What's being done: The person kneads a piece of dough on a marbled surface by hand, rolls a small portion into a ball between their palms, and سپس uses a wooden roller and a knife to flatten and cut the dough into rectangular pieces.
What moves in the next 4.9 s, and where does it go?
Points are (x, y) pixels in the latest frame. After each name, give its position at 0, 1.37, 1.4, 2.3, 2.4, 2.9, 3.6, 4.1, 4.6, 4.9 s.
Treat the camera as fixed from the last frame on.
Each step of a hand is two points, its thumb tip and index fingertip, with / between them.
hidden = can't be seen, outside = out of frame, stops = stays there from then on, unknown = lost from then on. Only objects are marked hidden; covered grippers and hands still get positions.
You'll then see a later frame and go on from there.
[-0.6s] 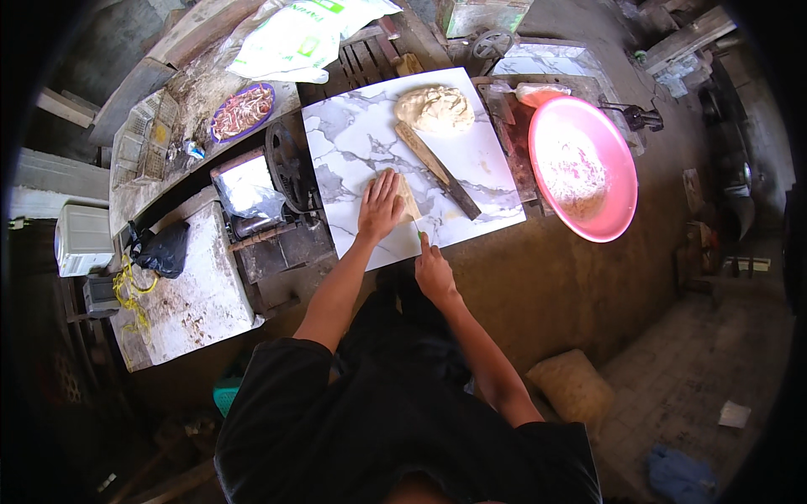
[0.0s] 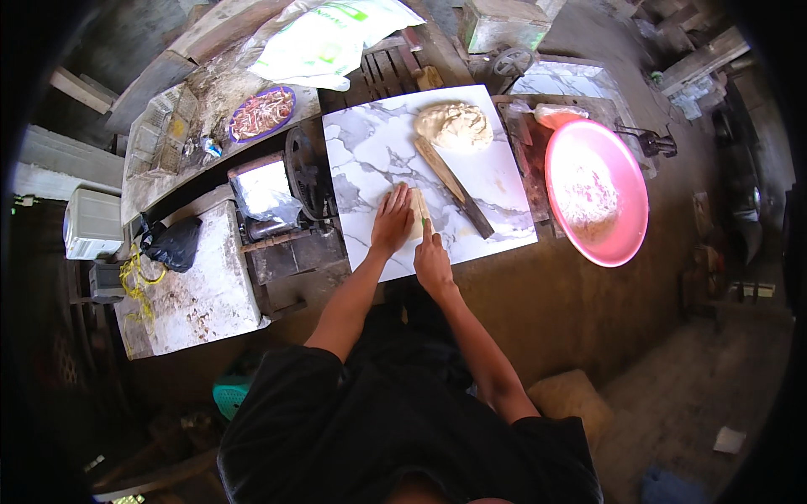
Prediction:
small green-handled knife: (425, 217) (417, 220) (417, 220) (430, 253) (433, 249) (418, 208) (417, 211) (418, 222) (423, 244) (427, 250)
right hand: (420, 252)/(431, 226) (412, 249)/(422, 225) (412, 250)/(423, 226) (427, 282)/(437, 257) (429, 280)/(439, 255) (412, 238)/(425, 214) (410, 239)/(422, 217) (415, 252)/(424, 230) (418, 274)/(429, 249) (425, 279)/(434, 256)

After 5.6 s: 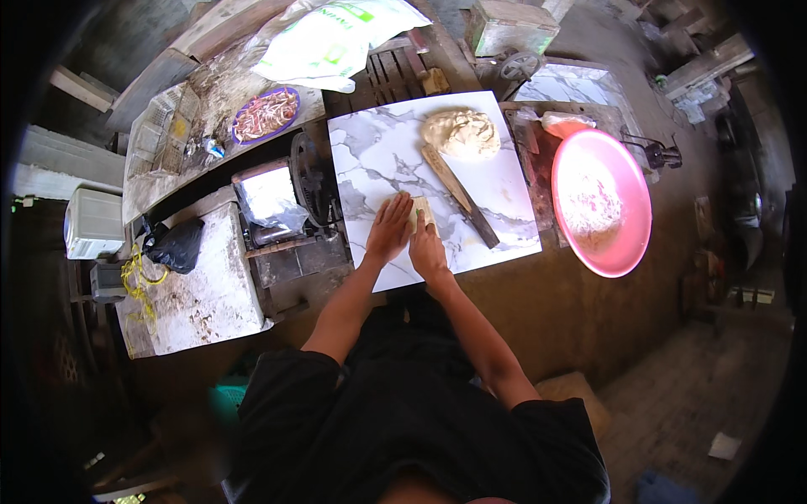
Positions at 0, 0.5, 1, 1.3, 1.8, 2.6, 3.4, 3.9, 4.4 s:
small green-handled knife: (420, 208) (419, 212) (426, 221) (428, 230) (433, 253) (419, 211) (419, 221) (424, 235) (432, 252)
right hand: (413, 240)/(425, 215) (414, 241)/(425, 219) (422, 251)/(432, 228) (423, 260)/(433, 237) (431, 282)/(440, 258) (412, 238)/(424, 216) (414, 251)/(425, 228) (419, 266)/(430, 242) (429, 281)/(438, 258)

